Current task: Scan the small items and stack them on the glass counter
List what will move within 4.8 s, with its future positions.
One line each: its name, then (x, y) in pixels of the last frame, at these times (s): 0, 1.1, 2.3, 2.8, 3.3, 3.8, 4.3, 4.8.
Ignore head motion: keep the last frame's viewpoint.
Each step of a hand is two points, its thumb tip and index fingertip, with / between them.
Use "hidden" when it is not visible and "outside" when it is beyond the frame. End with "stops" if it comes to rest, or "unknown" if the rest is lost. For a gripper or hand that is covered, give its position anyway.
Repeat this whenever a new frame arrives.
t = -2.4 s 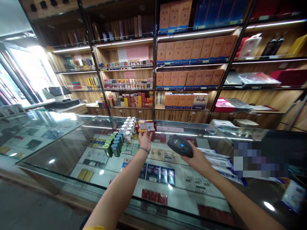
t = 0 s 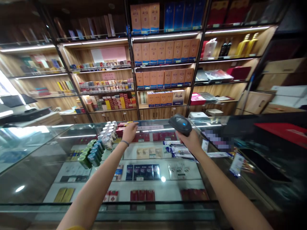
dark gray barcode scanner: (180, 125) (246, 162) (178, 135) (167, 138) (160, 145) (165, 142) stops
blue and white stick packet: hidden hidden (131, 134) (127, 137) (126, 138) (125, 143) (130, 143) (128, 144)
left hand: (137, 126)/(139, 124) (179, 153)/(179, 150) (133, 136)/(135, 136) (129, 139)/(130, 137) (126, 139)/(128, 138) (124, 139)/(124, 140) (123, 144)/(127, 142) (135, 145)/(134, 140)
right hand: (176, 132)/(179, 127) (234, 171)/(242, 174) (173, 144)/(177, 138) (164, 147)/(166, 137) (161, 154)/(160, 143) (164, 151)/(165, 140) stops

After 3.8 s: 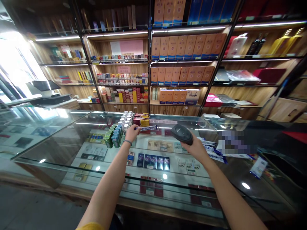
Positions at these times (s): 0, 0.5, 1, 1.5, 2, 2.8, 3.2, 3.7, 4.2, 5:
dark gray barcode scanner: (182, 134) (182, 134) (183, 134) (189, 130) (248, 147) (284, 173) (236, 143) (184, 124) (182, 130) (170, 138)
blue and white stick packet: hidden hidden hidden hidden hidden hidden (172, 129) (151, 122) (150, 123) (151, 127)
left hand: (141, 128)/(140, 129) (139, 132)/(142, 131) (150, 135)/(149, 131) (148, 133)/(147, 128) (189, 146)/(192, 142) (195, 147)/(196, 146) (172, 134)/(171, 133) (151, 125)/(153, 124) (150, 129)/(149, 124) (148, 127)/(146, 125)
right hand: (181, 142)/(182, 132) (181, 142)/(182, 132) (182, 142)/(183, 132) (188, 138)/(189, 130) (242, 157)/(242, 147) (273, 182)/(273, 173) (230, 151)/(232, 141) (182, 132)/(184, 123) (179, 138)/(181, 129) (172, 147)/(170, 135)

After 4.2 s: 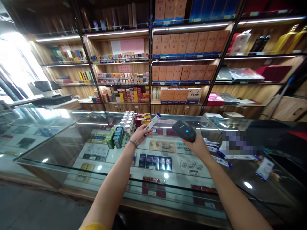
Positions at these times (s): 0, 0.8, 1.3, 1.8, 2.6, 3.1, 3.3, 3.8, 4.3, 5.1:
dark gray barcode scanner: (184, 131) (173, 139) (176, 135) (180, 133) (182, 132) (215, 129) (246, 144) (294, 172) (251, 155) (179, 138)
blue and white stick packet: (152, 124) (153, 127) (150, 126) (147, 131) (145, 131) (144, 131) (144, 131) (144, 131) (144, 131) hidden
blue and white stick packet: (220, 160) (220, 160) (220, 160) (220, 160) (220, 160) (220, 160) (220, 160) (227, 161) (195, 134) (147, 128)
left hand: (151, 129)/(151, 125) (150, 128)/(147, 126) (146, 126)/(144, 125) (140, 133)/(144, 133) (139, 135)/(143, 132) (167, 140)/(172, 137) (187, 145)/(191, 142) (203, 155)/(202, 154) (180, 137)/(181, 137) (143, 132)/(143, 129)
right hand: (182, 139)/(183, 129) (174, 148)/(172, 135) (177, 144)/(176, 133) (179, 141)/(179, 131) (181, 140)/(182, 131) (210, 139)/(211, 135) (237, 152)/(240, 151) (280, 180)/(282, 179) (242, 165)/(243, 162) (178, 147)/(179, 136)

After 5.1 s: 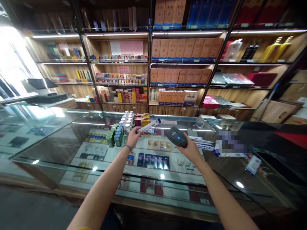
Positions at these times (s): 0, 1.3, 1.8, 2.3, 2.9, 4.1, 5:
dark gray barcode scanner: (177, 137) (180, 138) (181, 138) (184, 137) (239, 147) (198, 134) (176, 141)
blue and white stick packet: hidden hidden hidden hidden (203, 146) (157, 130) (149, 125)
left hand: (143, 131)/(142, 129) (138, 133)/(142, 134) (138, 133)/(141, 133) (142, 135)/(146, 134) (189, 148)/(192, 142) (157, 131)/(157, 132) (146, 125)/(147, 125)
right hand: (176, 145)/(177, 135) (179, 146)/(181, 138) (180, 146)/(181, 138) (184, 145)/(185, 136) (235, 157)/(237, 145) (195, 142)/(197, 133) (177, 148)/(177, 138)

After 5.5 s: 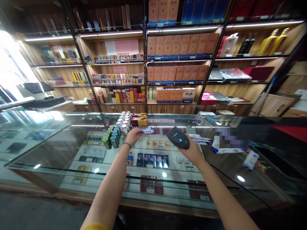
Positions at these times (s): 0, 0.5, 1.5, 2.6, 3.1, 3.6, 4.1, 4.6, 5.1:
dark gray barcode scanner: (178, 137) (177, 138) (234, 148) (294, 166) (215, 137) (176, 132) (171, 140) (173, 141) (176, 138)
blue and white stick packet: (251, 160) (251, 160) hidden (244, 160) (169, 129) (148, 126) (146, 126) (144, 125) (145, 133)
left hand: (142, 134)/(144, 132) (139, 133)/(143, 131) (195, 147)/(198, 142) (224, 157)/(224, 155) (162, 132)/(160, 133) (142, 129)/(142, 131) (140, 129)/(141, 130) (138, 129)/(140, 128) (138, 136)/(141, 133)
right hand: (177, 146)/(178, 137) (177, 146)/(178, 138) (232, 160)/(234, 145) (280, 175)/(283, 164) (210, 147)/(213, 136) (176, 141)/(176, 131) (172, 148)/(171, 138) (173, 147)/(173, 137) (175, 146)/(176, 136)

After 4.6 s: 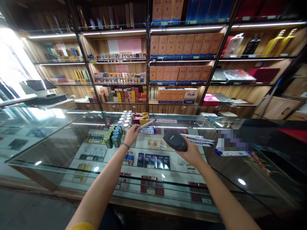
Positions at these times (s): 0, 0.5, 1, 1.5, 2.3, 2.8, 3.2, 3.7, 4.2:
dark gray barcode scanner: (176, 141) (179, 138) (178, 137) (215, 142) outside (300, 173) (255, 153) (199, 134) (176, 136)
blue and white stick packet: (147, 125) (147, 132) (147, 134) (147, 134) (147, 134) (147, 134) (147, 134) hidden hidden
blue and white stick packet: (234, 153) (234, 153) (234, 153) (234, 153) (234, 153) (238, 157) (202, 140) (156, 130) (148, 127)
left hand: (140, 128)/(141, 128) (140, 135)/(143, 132) (138, 135)/(144, 132) (163, 141)/(168, 137) (232, 157)/(229, 153) (229, 156)/(228, 156) (197, 143)/(196, 142) (151, 132)/(151, 130) (143, 128)/(144, 127)
right hand: (176, 148)/(175, 137) (178, 147)/(179, 137) (179, 146)/(179, 137) (215, 153)/(215, 140) (303, 188)/outside (289, 182)/(293, 173) (249, 163)/(252, 150) (197, 143)/(199, 133) (177, 145)/(176, 134)

